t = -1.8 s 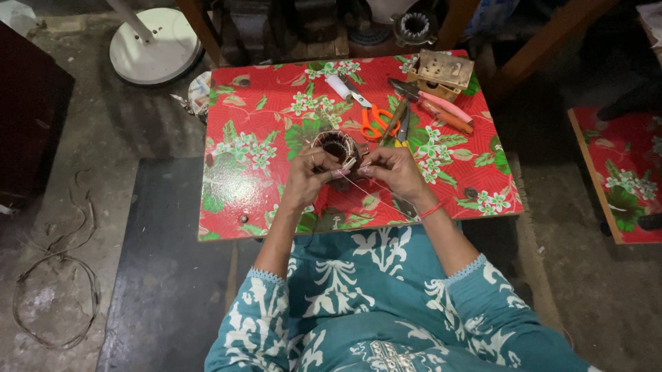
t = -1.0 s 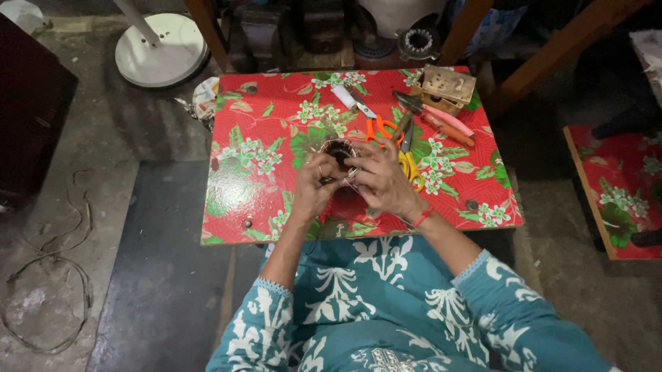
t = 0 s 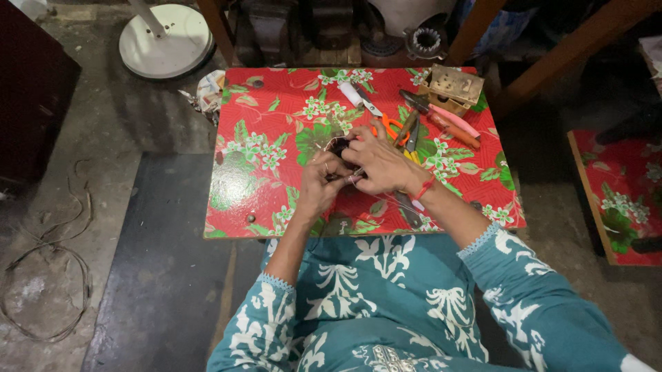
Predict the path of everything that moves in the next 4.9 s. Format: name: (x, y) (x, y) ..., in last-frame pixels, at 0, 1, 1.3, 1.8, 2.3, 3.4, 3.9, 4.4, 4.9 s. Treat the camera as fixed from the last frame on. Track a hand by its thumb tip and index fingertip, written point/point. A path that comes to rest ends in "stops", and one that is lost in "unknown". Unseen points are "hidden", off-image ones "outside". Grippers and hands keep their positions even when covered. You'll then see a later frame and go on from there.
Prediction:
white binding thread: (385, 199) (370, 199) (358, 186) (380, 195) (378, 197) (380, 196) (376, 194) (372, 197) (377, 189)
right hand: (360, 182)/(354, 164) (368, 193)/(351, 164) (363, 189)/(352, 165) (363, 179)/(349, 154) (359, 181)/(351, 166) (359, 184)/(353, 164) (359, 180)/(356, 168) (368, 172)/(355, 155) (352, 159)/(347, 153)

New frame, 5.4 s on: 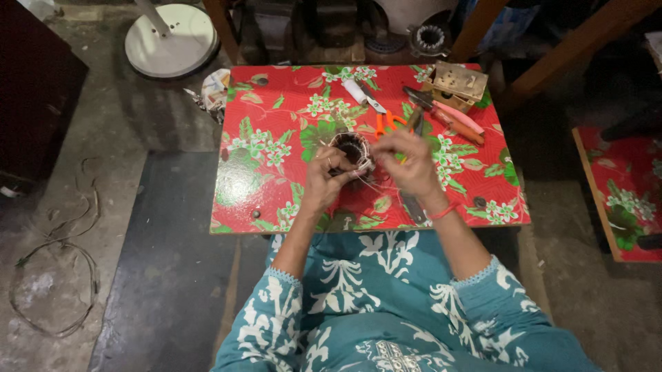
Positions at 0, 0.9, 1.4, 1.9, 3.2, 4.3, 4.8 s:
white binding thread: (376, 188) (359, 186) (359, 181) (380, 169) (367, 174) (360, 169) (367, 176)
right hand: (378, 155)/(374, 148) (355, 200)/(362, 182) (353, 183)/(362, 178) (396, 172)/(389, 163) (367, 181)/(372, 188) (345, 135)/(346, 153) (356, 196)/(351, 196)

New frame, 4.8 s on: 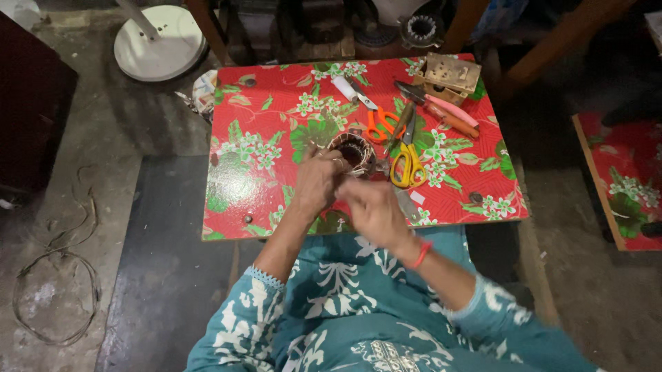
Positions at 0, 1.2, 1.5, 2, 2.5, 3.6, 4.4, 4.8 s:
white binding thread: (358, 174) (347, 173) (332, 157) (361, 193) (358, 189) (359, 180) (369, 184) (412, 208)
right hand: (347, 194)/(342, 195) (342, 152)/(342, 166) (336, 155)/(335, 163) (352, 227)/(347, 224) (350, 237)/(356, 232) (366, 188)/(363, 163) (358, 153)/(359, 156) (450, 143)/(446, 142)

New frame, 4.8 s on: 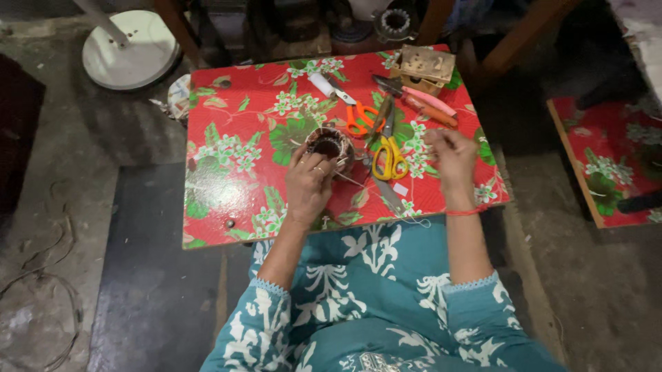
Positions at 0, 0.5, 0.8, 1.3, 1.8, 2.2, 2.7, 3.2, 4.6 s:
white binding thread: (398, 205) (396, 209) (399, 211) (407, 215) (393, 212) (393, 212) (352, 186) (347, 183) (346, 181)
right hand: (432, 138)/(428, 137) (407, 172)/(421, 160) (417, 180)/(421, 177) (448, 181)/(449, 176) (415, 177)/(421, 173) (426, 175)/(424, 173) (365, 180)/(368, 181) (355, 181)/(359, 183) (351, 178)/(356, 176)

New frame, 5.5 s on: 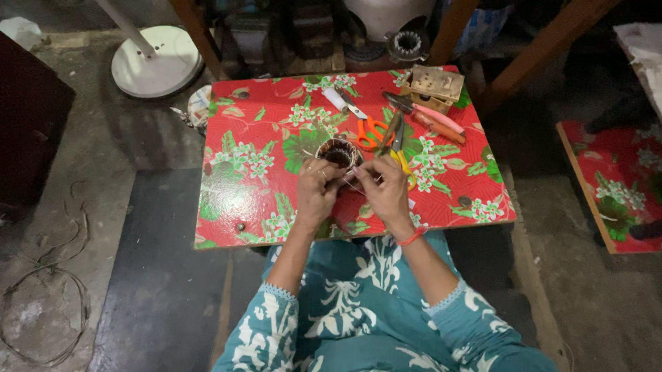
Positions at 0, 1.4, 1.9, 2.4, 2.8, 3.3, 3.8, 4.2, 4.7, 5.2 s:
white binding thread: (353, 186) (359, 191) (358, 191) (356, 193) (351, 185) (349, 182) (349, 185) (370, 192) (371, 190) (359, 190)
right hand: (358, 169)/(362, 169) (361, 165)/(366, 162) (375, 190)/(383, 199) (370, 189)/(376, 194) (360, 187)/(367, 194) (359, 188)/(355, 178) (358, 180)/(362, 169) (344, 167)/(342, 164) (349, 166)/(351, 168) (376, 141)/(355, 135)

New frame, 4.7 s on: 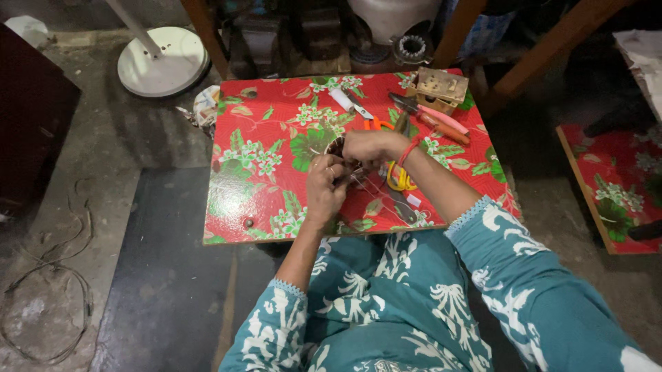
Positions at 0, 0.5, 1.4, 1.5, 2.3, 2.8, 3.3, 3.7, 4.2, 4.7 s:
white binding thread: (378, 189) (370, 187) (362, 177) (359, 179) (355, 189) (362, 186) (361, 186) (363, 191) (373, 185) (410, 205)
right hand: (356, 165)/(358, 167) (388, 139)/(367, 133) (362, 201)/(365, 169) (360, 200)/(365, 169) (354, 206)/(355, 191) (374, 198)/(371, 188) (376, 195)/(367, 189) (376, 212)/(369, 190) (407, 196)/(398, 182) (495, 223)/(491, 216)

